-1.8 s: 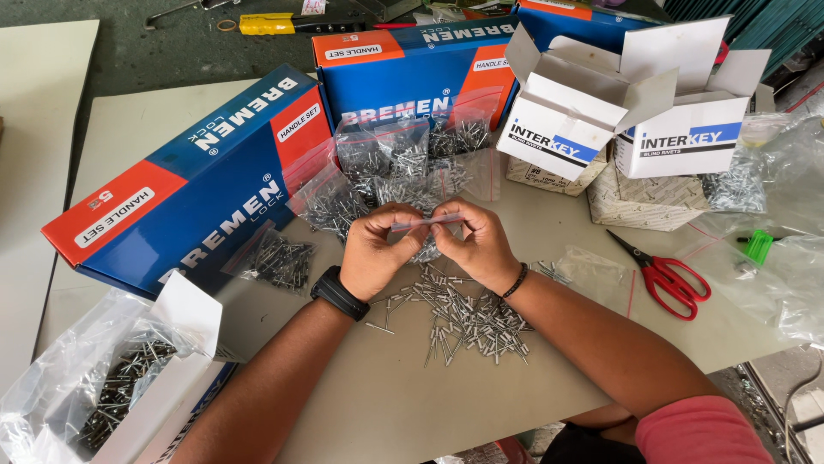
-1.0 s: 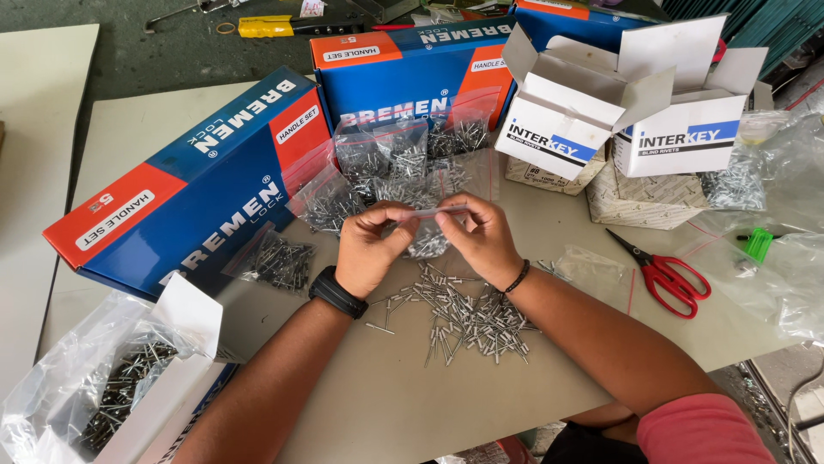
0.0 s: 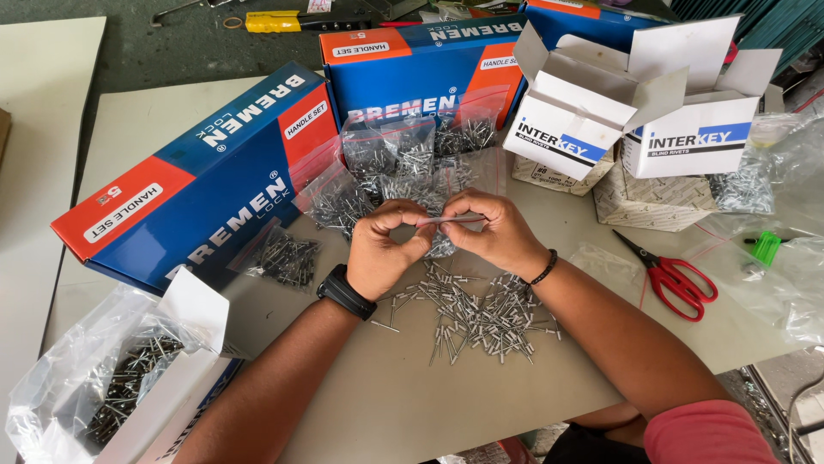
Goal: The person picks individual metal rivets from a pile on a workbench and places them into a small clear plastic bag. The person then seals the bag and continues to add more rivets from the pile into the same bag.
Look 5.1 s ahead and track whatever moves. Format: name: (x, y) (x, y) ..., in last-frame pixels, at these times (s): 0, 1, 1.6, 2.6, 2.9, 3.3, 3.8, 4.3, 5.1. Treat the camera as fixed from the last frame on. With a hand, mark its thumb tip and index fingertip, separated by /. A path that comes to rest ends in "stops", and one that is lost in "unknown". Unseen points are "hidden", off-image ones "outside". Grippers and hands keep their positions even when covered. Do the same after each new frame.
clear zip bag filled with rivets: (438, 236) (435, 223) (433, 226) (406, 159) stops
small clear zip bag with red strip: (608, 273) (608, 273) (608, 273) (608, 273) (608, 273) (608, 273) (610, 305) (612, 305) (498, 273)
pile of loose silver rivets: (485, 312) (485, 312) (485, 312) (485, 312) (485, 312) (485, 312) (485, 312) (485, 312) (521, 312)
left hand: (434, 229)/(429, 225) (416, 209)/(415, 212) (432, 219)/(429, 220) (371, 198)/(350, 164) (423, 233)/(419, 182) (425, 243)/(432, 202) (435, 253)/(424, 206) (439, 388)/(414, 286) (549, 355)/(526, 249)
right hand: (442, 228)/(441, 219) (463, 198)/(462, 192) (439, 227)/(435, 197) (445, 174)/(450, 137) (598, 236)/(587, 208) (643, 290)/(657, 292) (645, 303)/(639, 294) (620, 317)/(619, 272) (525, 267)/(516, 246)

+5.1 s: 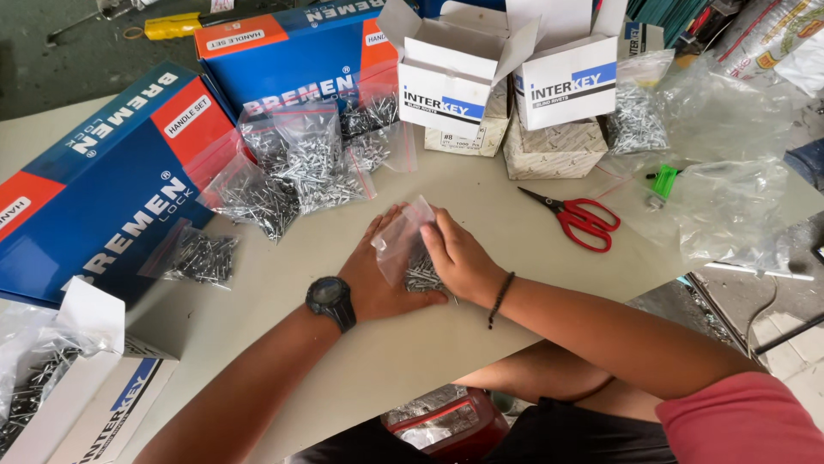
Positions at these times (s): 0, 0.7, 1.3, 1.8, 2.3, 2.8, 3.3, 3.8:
small clear zip bag with red strip: (403, 240) (425, 288) (381, 219) (380, 240) (388, 225) (379, 199) (349, 177) (353, 185)
pile of loose silver rivets: (422, 272) (394, 239) (384, 234) (377, 247) (362, 231) (345, 213) stops
left hand: (452, 307)/(426, 213) (397, 317)/(398, 194) (399, 277)/(385, 181) (404, 289)/(385, 192) (417, 263)/(380, 177) (380, 201)/(383, 189) (340, 182)/(331, 204) (387, 226)/(343, 168)
right hand: (426, 230)/(420, 212) (430, 311)/(432, 255) (407, 210)/(385, 177) (393, 230)/(376, 199) (393, 221)/(385, 205) (397, 198)/(408, 184) (384, 174)/(381, 185) (371, 199)/(375, 199)

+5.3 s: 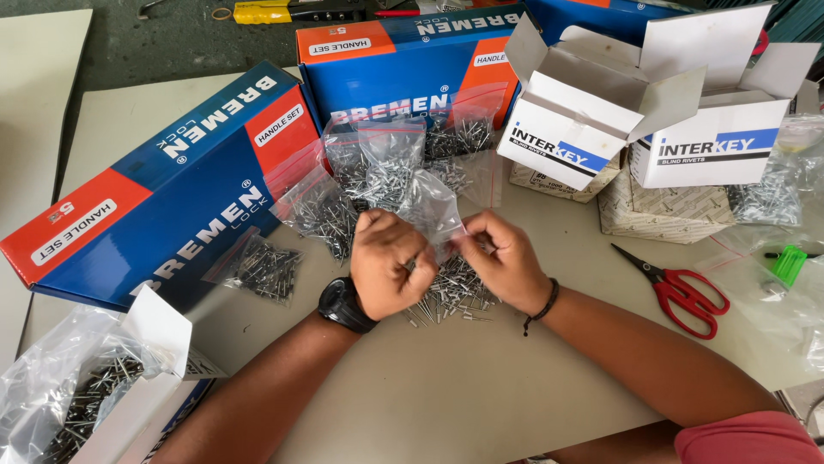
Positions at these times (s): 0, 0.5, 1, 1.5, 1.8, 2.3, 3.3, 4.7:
small clear zip bag with red strip: (435, 217) (443, 235) (436, 223) (422, 231) (422, 228) (428, 237) stops
left hand: (433, 247)/(421, 262) (450, 276)/(433, 283) (453, 267)/(454, 230) (439, 247)/(396, 176) (436, 252)/(407, 181) (441, 265)/(421, 187) stops
right hand: (460, 239)/(466, 242) (467, 238)/(445, 243) (435, 277)/(437, 258) (456, 251)/(446, 226) (459, 304)/(451, 260) (461, 251)/(453, 248) (458, 271)/(465, 231) (451, 284)/(464, 236)

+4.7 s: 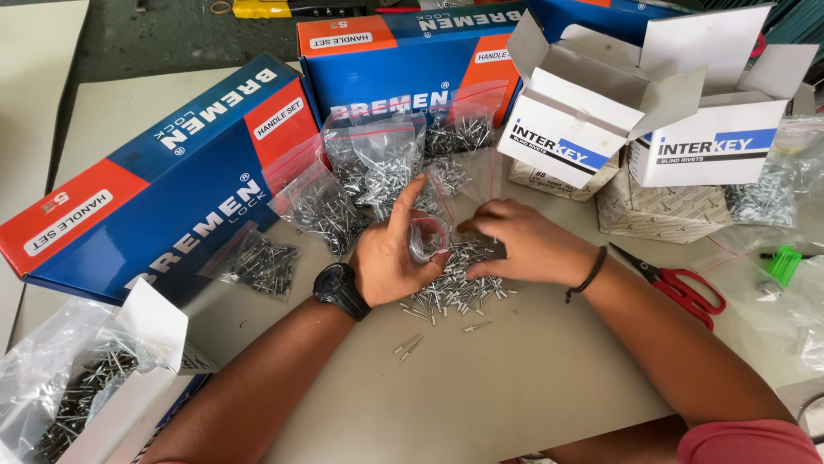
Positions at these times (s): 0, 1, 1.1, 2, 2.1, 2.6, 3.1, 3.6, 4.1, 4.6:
silver rivet: hidden hidden hidden hidden hidden (467, 221) (448, 229) hidden hidden hidden
right hand: (452, 278)/(464, 231) (473, 214)/(471, 207) (474, 201)/(470, 192) (449, 273)/(457, 227) (457, 277)/(464, 248) (472, 224)/(461, 219) (451, 232)/(442, 205) (452, 270)/(458, 250) (464, 230)/(459, 223) (460, 254)/(463, 248)

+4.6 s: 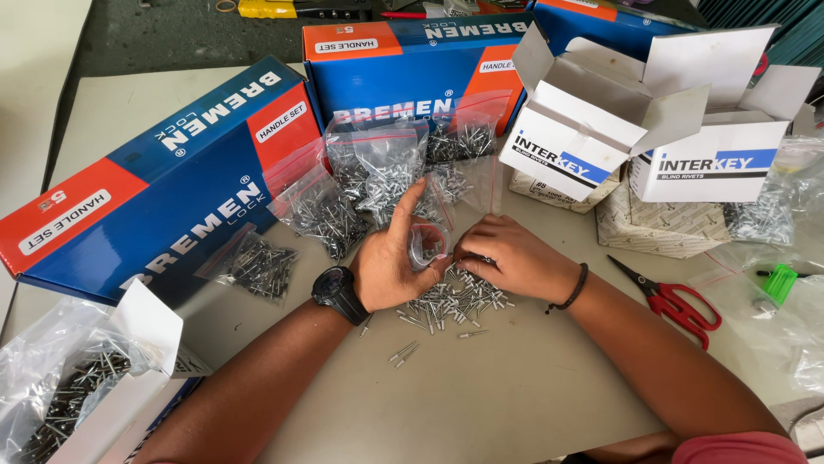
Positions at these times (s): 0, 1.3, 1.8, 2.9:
right hand: (460, 263)/(463, 258) (454, 257)/(453, 255) (478, 226)/(467, 215) (472, 232)/(464, 221)

